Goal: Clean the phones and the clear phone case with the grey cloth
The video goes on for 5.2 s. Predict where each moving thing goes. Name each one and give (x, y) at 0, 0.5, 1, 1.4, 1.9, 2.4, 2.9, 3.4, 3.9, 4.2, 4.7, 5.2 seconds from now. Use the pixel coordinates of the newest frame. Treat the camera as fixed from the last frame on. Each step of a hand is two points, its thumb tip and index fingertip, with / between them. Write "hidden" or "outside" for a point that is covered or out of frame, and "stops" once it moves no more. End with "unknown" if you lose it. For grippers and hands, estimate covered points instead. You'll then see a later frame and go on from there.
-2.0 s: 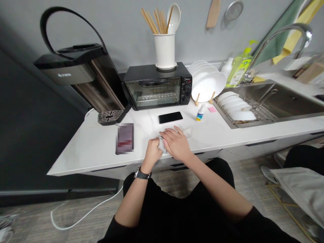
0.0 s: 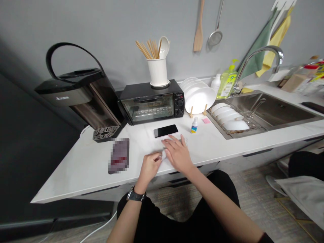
grey cloth: (164, 154) (165, 156) (165, 156) (162, 159) (157, 161) (156, 162) hidden hidden hidden (177, 152) (182, 149) (175, 151)
left hand: (162, 157)/(164, 162) (162, 158)/(165, 161) (161, 157)/(165, 161) (162, 157)/(166, 160) (160, 158)/(164, 163) (160, 158)/(165, 162) (161, 158)/(164, 164) (162, 157)/(166, 163) (162, 159)/(167, 163) (167, 159)/(173, 154) (173, 163)/(169, 143) (170, 163)/(167, 141)
right hand: (166, 150)/(161, 142) (168, 150)/(162, 144) (167, 151)/(162, 144) (166, 154)/(160, 147) (162, 156)/(157, 148) (161, 156)/(156, 148) (160, 156)/(155, 148) (164, 154)/(160, 148) (165, 153)/(162, 149) (180, 145)/(179, 140) (174, 162)/(173, 149) (168, 168)/(167, 152)

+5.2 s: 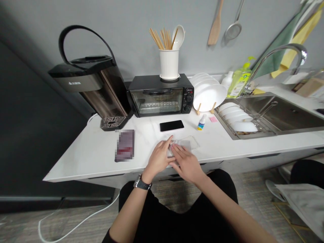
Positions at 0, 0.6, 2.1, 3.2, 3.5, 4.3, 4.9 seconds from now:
grey cloth: (181, 146) (178, 146) (181, 144) (185, 144) (190, 144) (186, 143) (191, 140)
right hand: (173, 161)/(173, 146) (171, 162)/(169, 148) (169, 165)/(174, 143) (175, 161)/(178, 141) (175, 160)/(182, 140) (177, 160)/(178, 142) (179, 154)/(183, 138)

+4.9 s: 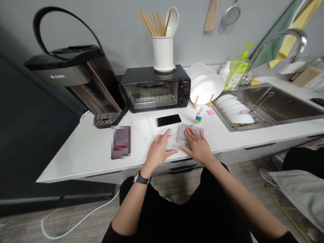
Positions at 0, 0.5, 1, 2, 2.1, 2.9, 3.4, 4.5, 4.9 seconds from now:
grey cloth: (188, 134) (189, 135) (195, 136) (176, 135) (171, 137) (177, 143) (189, 140) (169, 137) (174, 127)
pink smartphone with black screen: (169, 120) (169, 120) (169, 120) (169, 120) (169, 120) (169, 120) (170, 120) (170, 133) (170, 139)
clear phone case: (178, 138) (180, 138) (181, 138) (178, 136) (177, 135) (178, 142) (185, 134) stops
left hand: (175, 151)/(171, 129) (174, 150)/(170, 129) (175, 150)/(170, 129) (166, 148)/(166, 134) (163, 150)/(165, 137) (166, 146)/(173, 144) (169, 127)/(168, 115) unknown
right hand: (177, 149)/(180, 133) (179, 150)/(182, 134) (181, 150)/(184, 134) (165, 154)/(171, 131) (159, 160)/(160, 138) (179, 145)/(176, 141) (186, 147)/(180, 143) (164, 160)/(164, 138) (166, 152)/(170, 129)

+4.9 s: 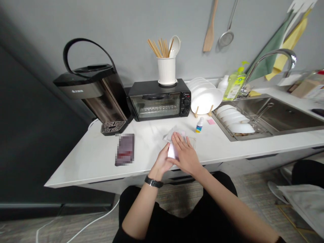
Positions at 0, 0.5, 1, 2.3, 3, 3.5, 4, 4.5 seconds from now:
grey cloth: (176, 136) (174, 135) (173, 134) (169, 149) (178, 137) (176, 140) (173, 144) (173, 143)
right hand: (168, 159)/(172, 137) (164, 159)/(170, 137) (166, 157)/(171, 137) (166, 177)/(167, 152) (167, 160)/(172, 139) (165, 164)/(170, 142) (164, 172)/(168, 148) (163, 172)/(168, 147)

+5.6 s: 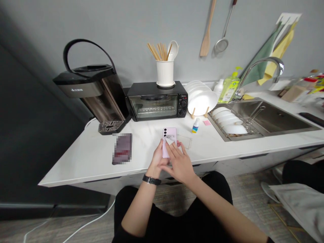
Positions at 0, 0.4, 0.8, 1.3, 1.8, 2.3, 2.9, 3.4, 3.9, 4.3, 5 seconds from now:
grey cloth: (170, 141) (166, 147) (168, 140) (166, 142) (163, 145) (164, 145) (178, 136) (180, 135) (171, 137) (171, 138) (179, 138)
left hand: (165, 140)/(174, 138) (164, 141)/(174, 139) (163, 140)/(172, 137) (163, 140)/(173, 138) (163, 141)/(173, 139) (165, 140)/(173, 139) (175, 152)/(175, 140) (178, 152)/(177, 143) (171, 149)/(172, 146) (171, 150)/(173, 146) (171, 151)/(173, 149)
right hand: (160, 165)/(165, 144) (159, 172)/(161, 151) (158, 161)/(162, 143) (159, 168)/(163, 146) (157, 171)/(160, 148) (160, 170)/(161, 148) (170, 157)/(173, 138) (172, 165)/(175, 140) (167, 163)/(168, 141) (168, 161)/(168, 141) (172, 153)/(172, 136)

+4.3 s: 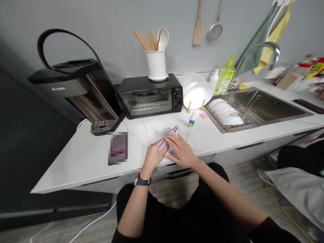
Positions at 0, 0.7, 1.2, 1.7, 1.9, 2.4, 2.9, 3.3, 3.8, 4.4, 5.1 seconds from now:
grey cloth: (167, 134) (175, 133) (170, 135) (165, 140) (178, 135) (176, 136) (169, 136) (160, 142) stops
left hand: (168, 146)/(169, 142) (168, 147)/(170, 144) (168, 149)/(169, 148) (165, 149)/(167, 150) (168, 147)/(171, 144) (168, 147)/(171, 145) (166, 148)/(168, 149) (164, 149)/(166, 149) (165, 149)/(166, 149) (165, 149)/(166, 147) (163, 149)/(165, 149)
right hand: (165, 158)/(164, 137) (169, 149)/(168, 131) (166, 155)/(165, 135) (160, 166)/(159, 142) (171, 148)/(171, 131) (169, 151)/(169, 132) (163, 161)/(163, 138) (155, 171)/(156, 146) (156, 167)/(158, 143) (158, 166)/(159, 142) (155, 168)/(157, 144)

